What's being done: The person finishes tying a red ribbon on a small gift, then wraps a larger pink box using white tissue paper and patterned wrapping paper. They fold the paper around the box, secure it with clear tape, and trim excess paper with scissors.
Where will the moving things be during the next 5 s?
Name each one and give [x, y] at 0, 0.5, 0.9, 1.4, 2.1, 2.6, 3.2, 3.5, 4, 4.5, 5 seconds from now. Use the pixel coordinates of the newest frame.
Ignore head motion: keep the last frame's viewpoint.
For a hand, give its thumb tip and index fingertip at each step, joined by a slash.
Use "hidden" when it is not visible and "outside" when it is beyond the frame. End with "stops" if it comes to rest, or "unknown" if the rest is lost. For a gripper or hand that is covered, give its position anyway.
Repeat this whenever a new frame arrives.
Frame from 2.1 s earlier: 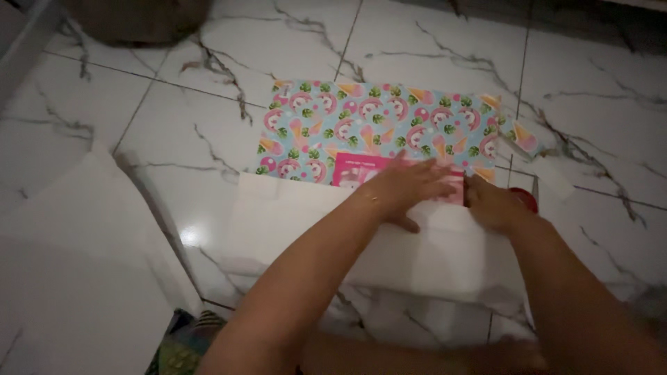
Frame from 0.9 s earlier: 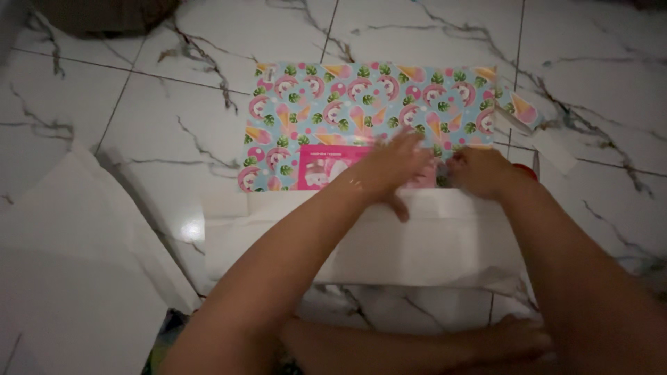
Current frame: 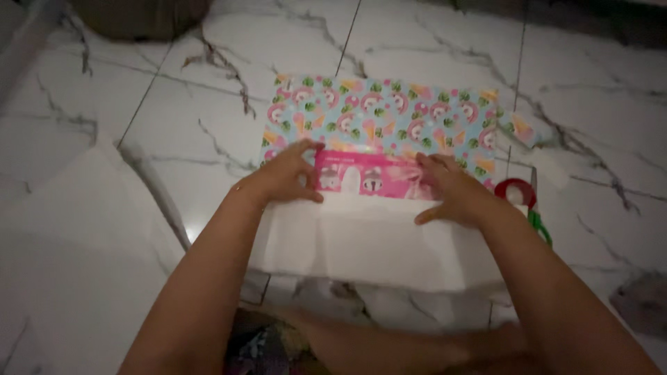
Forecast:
pink box: [375, 179] [374, 178] [377, 180] [374, 184] [373, 178] [385, 178] [379, 182] [329, 192] hidden hidden hidden
patterned wrapping paper with white back: [375, 198] [374, 198] [376, 197] [370, 199] [371, 190] [382, 190] [376, 197] [372, 214] [378, 223] [381, 229] [388, 227]
left hand: [317, 203]/[306, 192] [319, 204]/[309, 196] [320, 203]/[314, 185] [381, 202]/[369, 150] [412, 212]/[390, 163] [414, 214]/[394, 162] [414, 219]/[395, 170] [401, 214]/[392, 196] [378, 231]/[373, 222] [380, 230]/[360, 212] [226, 153]/[211, 162]
right hand: [419, 225]/[420, 156] [421, 227]/[423, 158] [421, 222]/[421, 157] [420, 223]/[421, 161] [377, 101]/[374, 74] [380, 83]/[383, 78] [378, 113]/[382, 104] [378, 189]/[363, 179] [388, 227]/[366, 207] [384, 228]/[374, 206] [375, 233]/[369, 215]

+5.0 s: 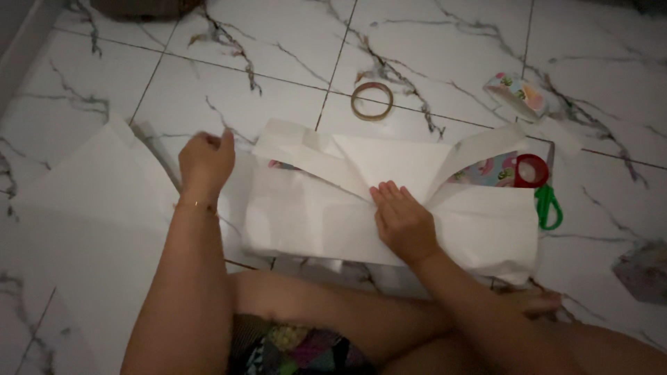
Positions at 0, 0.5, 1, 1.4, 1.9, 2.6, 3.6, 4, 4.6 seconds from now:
patterned wrapping paper with white back: [394, 200] [393, 202] [387, 204] [391, 204] [384, 205] [379, 207] [387, 208] [381, 199] [386, 198]
left hand: [232, 130]/[218, 140] [272, 123]/[253, 116] [265, 134]/[237, 139] [256, 131]/[248, 132] [362, 276]/[367, 186] [356, 275]/[391, 196] [357, 270]/[379, 196] [359, 266]/[373, 192] [368, 254]/[372, 198]
right hand: [381, 206]/[374, 188] [380, 209]/[376, 190] [377, 213]/[372, 194] [376, 210]/[373, 191] [375, 212]/[374, 191] [512, 85]/[533, 99] [530, 163]/[558, 134] [375, 201]/[381, 167] [394, 201]/[398, 192]

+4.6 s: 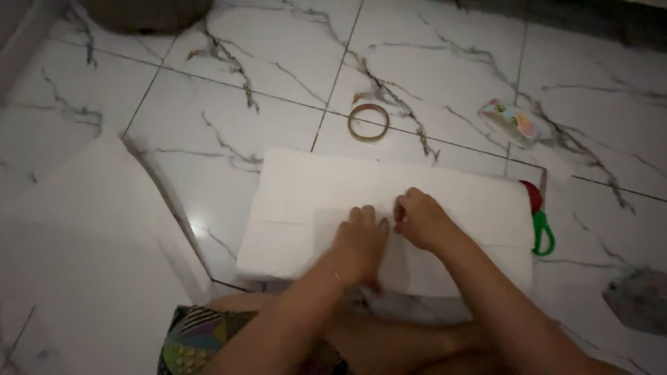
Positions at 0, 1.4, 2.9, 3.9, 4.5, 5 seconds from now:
patterned wrapping paper with white back: [390, 225] [382, 220] [388, 234] [382, 234] [392, 235] [395, 238]
clear tape roll: [368, 122] [379, 104] [421, 61] [419, 112] [413, 128] [413, 128]
left hand: [372, 281]/[377, 225] [376, 161]/[366, 145] [409, 177]/[353, 147] [402, 178]/[399, 179] [400, 180]/[400, 178] [400, 185]/[402, 182]
right hand: [397, 228]/[401, 219] [400, 117]/[392, 115] [425, 101]/[426, 91] [427, 123]/[425, 120] [534, 179]/[544, 179] [539, 234]/[559, 239]

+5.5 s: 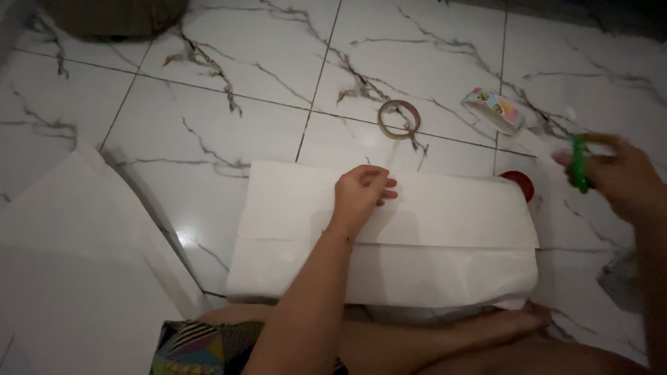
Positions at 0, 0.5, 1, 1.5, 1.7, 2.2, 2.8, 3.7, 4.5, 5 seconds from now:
clear tape roll: [398, 119] [398, 119] [398, 119] [398, 119] [388, 151] [420, 108] [403, 133] stops
green-handled scissors: [578, 154] [441, 174] [426, 171] [440, 174] [458, 153] [436, 132] [429, 138] stops
left hand: [386, 174]/[386, 174] [381, 170]/[385, 172] [375, 170]/[385, 174] [367, 166]/[378, 168] [367, 166]/[376, 162] [368, 167]/[372, 157] [374, 167]/[377, 156] [368, 174]/[365, 164] [373, 262]/[379, 234] [364, 272]/[377, 237]
right hand: [562, 158]/[590, 146] [431, 169]/[434, 198] [419, 169]/[427, 194] [437, 183]/[431, 197] [464, 162]/[443, 171] [436, 152]/[440, 123] [448, 144]/[432, 130] [416, 161]/[413, 140] [405, 260]/[392, 212] [398, 240]/[395, 228]

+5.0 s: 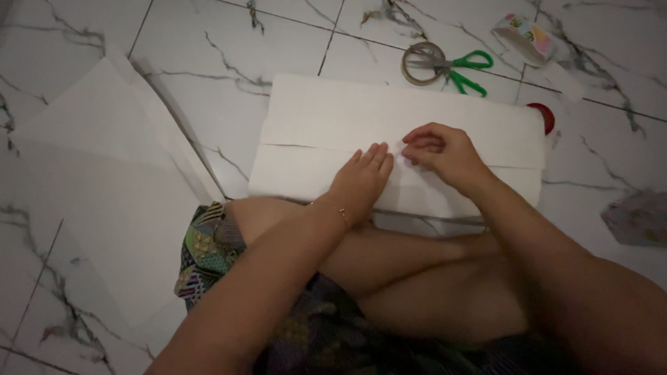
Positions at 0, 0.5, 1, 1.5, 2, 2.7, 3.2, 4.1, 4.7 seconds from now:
patterned wrapping paper with white back: [401, 150] [404, 149] [404, 148] [404, 148] [405, 151] [388, 121] [395, 133] [361, 134] [358, 133]
piece of clear tape: [400, 151] [400, 154] [401, 158] [401, 160] [400, 158] [371, 124] stops
left hand: [375, 185]/[390, 151] [372, 211]/[392, 154] [369, 212]/[401, 159] [376, 194]/[402, 165] [381, 197]/[398, 167] [371, 110]/[338, 67] [351, 111]/[323, 93] [321, 127]/[322, 82] [412, 154]/[428, 122]
right hand: [410, 152]/[408, 142] [405, 158]/[407, 148] [405, 157]/[406, 147] [402, 151]/[408, 142] [406, 139]/[430, 126] [390, 130]/[385, 98] [388, 131]/[384, 99] [418, 107]/[428, 90] [432, 136]/[426, 138]

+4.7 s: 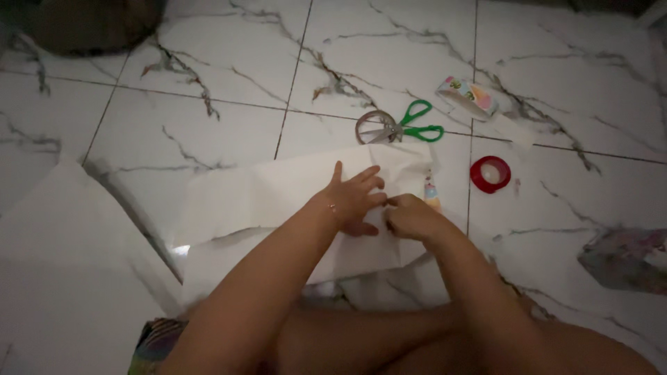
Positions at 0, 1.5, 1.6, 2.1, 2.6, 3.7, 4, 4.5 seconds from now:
clear tape roll: [376, 129] [374, 124] [374, 123] [359, 115] [334, 115] [391, 81] [371, 96] hidden
green-handled scissors: [404, 127] [401, 124] [401, 123] [400, 95] [369, 92] [428, 66] [400, 71] [390, 65]
left hand: [374, 235]/[385, 201] [359, 111]/[364, 112] [362, 111]/[366, 110] [336, 99]/[336, 87] [311, 110]/[311, 110] [307, 134]/[308, 136] [286, 147]/[287, 148] [274, 140]/[277, 142]
right hand: [391, 214]/[388, 214] [419, 124]/[399, 106] [416, 125]/[399, 107] [418, 97]/[404, 82] [343, 110]/[369, 91] [380, 74]/[404, 63] [357, 87]/[380, 72] [381, 85]/[385, 77]

